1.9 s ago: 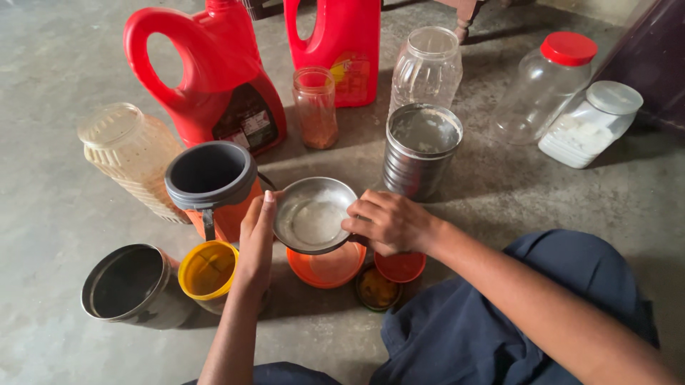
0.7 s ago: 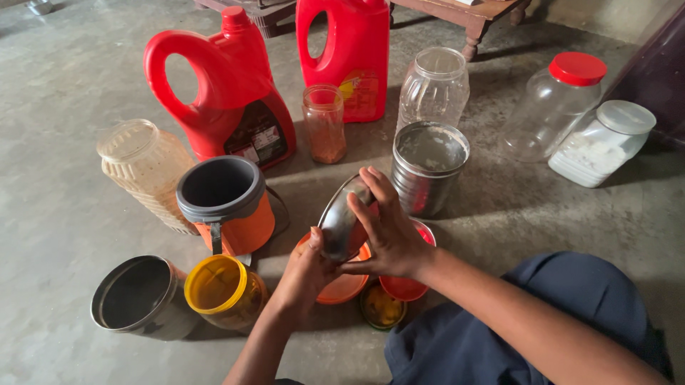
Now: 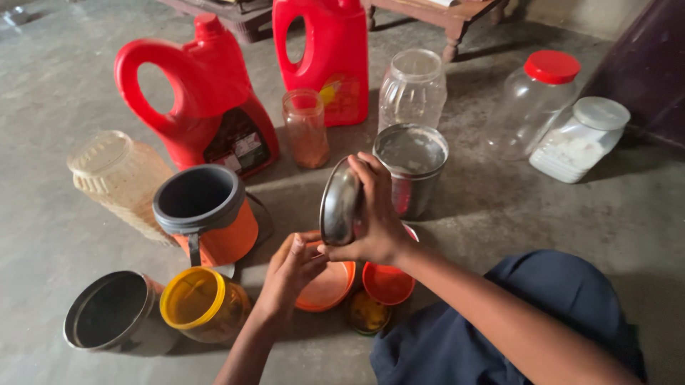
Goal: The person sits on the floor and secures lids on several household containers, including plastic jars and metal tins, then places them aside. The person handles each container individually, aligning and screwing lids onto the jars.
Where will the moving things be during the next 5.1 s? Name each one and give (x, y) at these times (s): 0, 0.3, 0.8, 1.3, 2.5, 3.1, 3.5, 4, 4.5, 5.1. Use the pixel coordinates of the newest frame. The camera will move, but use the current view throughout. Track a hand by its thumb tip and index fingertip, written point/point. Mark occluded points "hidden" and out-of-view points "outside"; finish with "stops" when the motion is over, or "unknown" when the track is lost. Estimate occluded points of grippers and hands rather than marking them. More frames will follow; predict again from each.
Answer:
round steel lid: (340, 203) (365, 195) (395, 183) (473, 107) (433, 139) (418, 138) (421, 137) (422, 142) stops
ribbed steel canister: (410, 174) (410, 174) (410, 174) (410, 174) (410, 174) (410, 174) (410, 174) (410, 174) (410, 174) (424, 181)
left hand: (299, 235)/(323, 234) (282, 233)/(306, 246) (272, 227)/(290, 237) (369, 181)/(348, 162) (401, 150)/(376, 139) (392, 160)/(377, 147) (370, 144)/(380, 150) (403, 135)/(398, 152) (398, 139)/(386, 149) (395, 128)/(386, 150)
right hand: (324, 253)/(357, 160) (346, 226)/(381, 148) (404, 155)/(382, 159) (458, 93)/(476, 60) (427, 174)/(444, 104) (415, 176)/(428, 101) (411, 171)/(423, 114) (435, 123)/(448, 104) (457, 128)/(453, 129) (463, 112)/(444, 130)

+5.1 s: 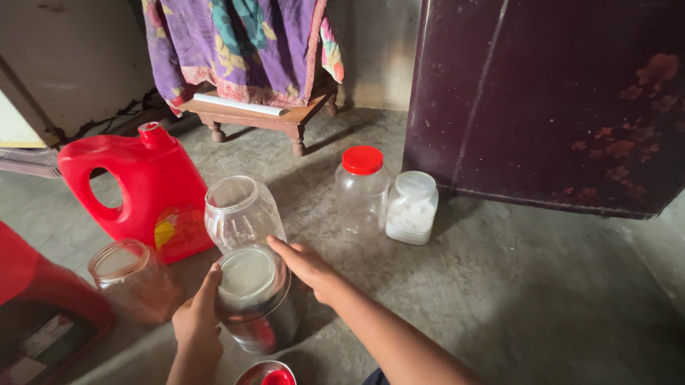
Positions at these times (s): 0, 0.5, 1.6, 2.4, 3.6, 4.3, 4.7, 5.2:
round steel lid: (249, 277) (244, 279) (251, 285) (250, 278) (266, 283) (334, 269) (350, 253) (354, 241)
ribbed steel canister: (262, 318) (256, 320) (259, 321) (265, 318) (280, 327) (340, 312) (353, 296) (359, 286)
left hand: (214, 270)/(220, 289) (208, 274)/(216, 281) (240, 232)/(194, 200) (239, 262)/(173, 273) (261, 269)/(243, 284) (334, 254)/(316, 261) (348, 238)/(328, 252) (348, 223)/(330, 236)
right hand: (271, 240)/(267, 257) (251, 266)/(262, 279) (264, 249)/(265, 269) (284, 271)/(270, 266) (283, 338)/(267, 261) (361, 280)/(347, 242) (391, 302)/(362, 233) (364, 287)/(356, 223)

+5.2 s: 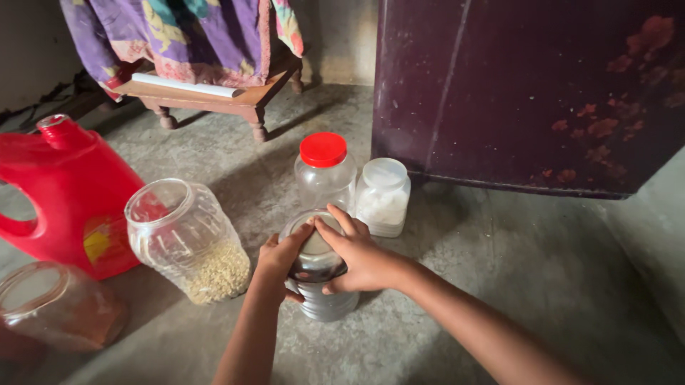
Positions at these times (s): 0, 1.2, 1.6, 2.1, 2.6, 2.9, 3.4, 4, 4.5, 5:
round steel lid: (316, 242) (316, 214) (315, 211) (311, 206) (315, 212) stops
ribbed steel canister: (325, 289) (323, 258) (323, 255) (317, 246) (324, 242) stops
left hand: (308, 222)/(291, 235) (310, 197)/(288, 203) (288, 211)/(285, 218) (257, 270)/(252, 252) (44, 371)/(84, 346) outside outside outside outside outside
right hand: (327, 296)/(317, 220) (327, 268)/(316, 196) (325, 261)/(314, 193) (306, 259)/(320, 204) (224, 270)/(266, 236) outside/(160, 370) outside outside outside outside

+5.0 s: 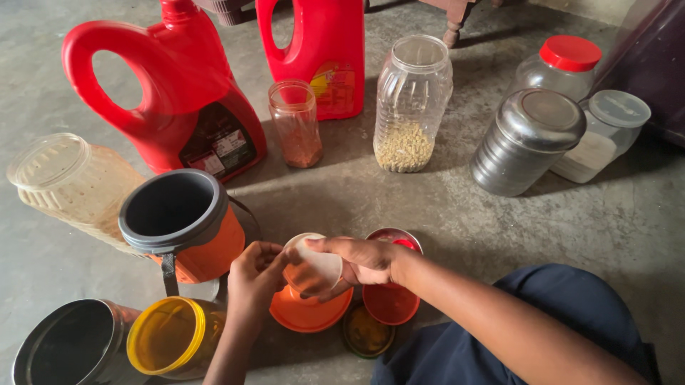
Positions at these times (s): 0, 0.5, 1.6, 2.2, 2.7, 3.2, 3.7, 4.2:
translucent whitish plastic lid: (311, 264) (304, 258) (310, 239) (313, 221) (326, 201) (392, 121) (446, 82) (516, 71)
left hand: (289, 252)/(284, 253) (280, 238)/(278, 247) (280, 238)/(283, 237) (271, 240)/(274, 233) (254, 241)/(260, 236) (268, 241)/(274, 236) (345, 180)/(334, 168) (439, 82)/(428, 19)
right hand: (312, 237)/(293, 258) (334, 201)/(281, 250) (326, 199)/(284, 219) (340, 186)/(299, 192) (359, 163)/(316, 169) (437, 89)/(391, 84) (497, 54)/(424, 56) (570, 48)/(512, 50)

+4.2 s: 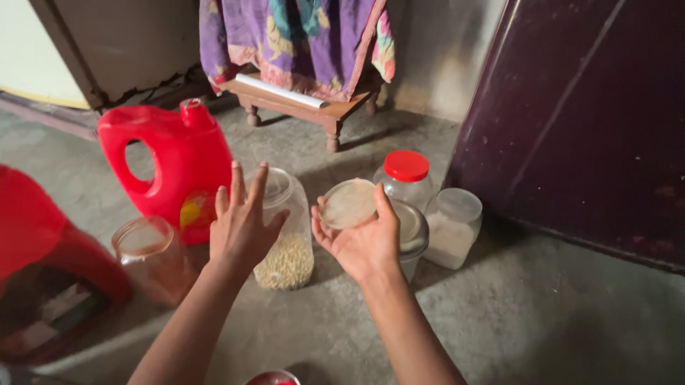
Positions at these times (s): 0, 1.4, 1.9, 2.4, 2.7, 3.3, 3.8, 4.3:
translucent whitish plastic lid: (349, 204) (309, 220) (311, 222) (276, 247) (257, 258) (258, 261) (259, 255) (253, 263)
clear plastic jar with grains: (280, 230) (277, 311) (273, 316) (274, 317) (275, 318) (271, 323) (273, 320) (265, 326)
left hand: (287, 216)/(263, 165) (281, 297)/(263, 288) (300, 288)/(199, 252) (284, 311)/(247, 238) (280, 311)/(238, 238) stops
right hand: (384, 186)/(342, 187) (321, 205)/(315, 182) (319, 207)/(317, 189) (251, 280)/(260, 209) (241, 300)/(242, 248) (274, 298)/(253, 247) (252, 300)/(263, 222) (270, 307)/(273, 212)

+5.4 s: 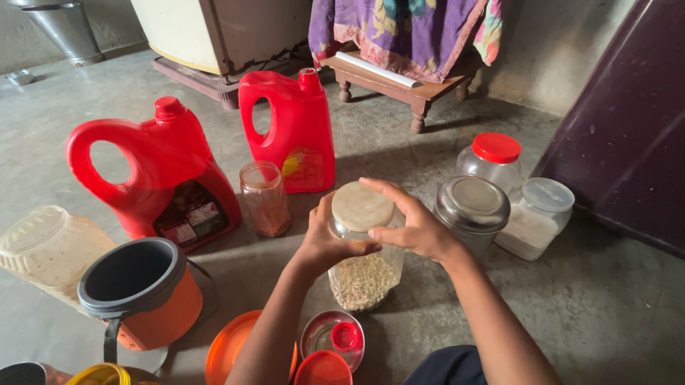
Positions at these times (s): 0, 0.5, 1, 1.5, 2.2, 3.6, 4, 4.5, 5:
left hand: (377, 251)/(342, 191) (372, 248)/(342, 191) (377, 251)/(342, 192) (376, 251)/(342, 191) (373, 249)/(344, 191) (371, 247)/(341, 199) (372, 243)/(349, 196) (379, 246)/(352, 195) (378, 237)/(344, 192)
right hand: (374, 237)/(363, 182) (347, 235)/(372, 180) (354, 233)/(368, 190) (350, 236)/(366, 191) (344, 228)/(350, 185) (339, 226)/(333, 193) (331, 207)/(348, 190) (347, 227)/(342, 198) (336, 206)/(347, 186)

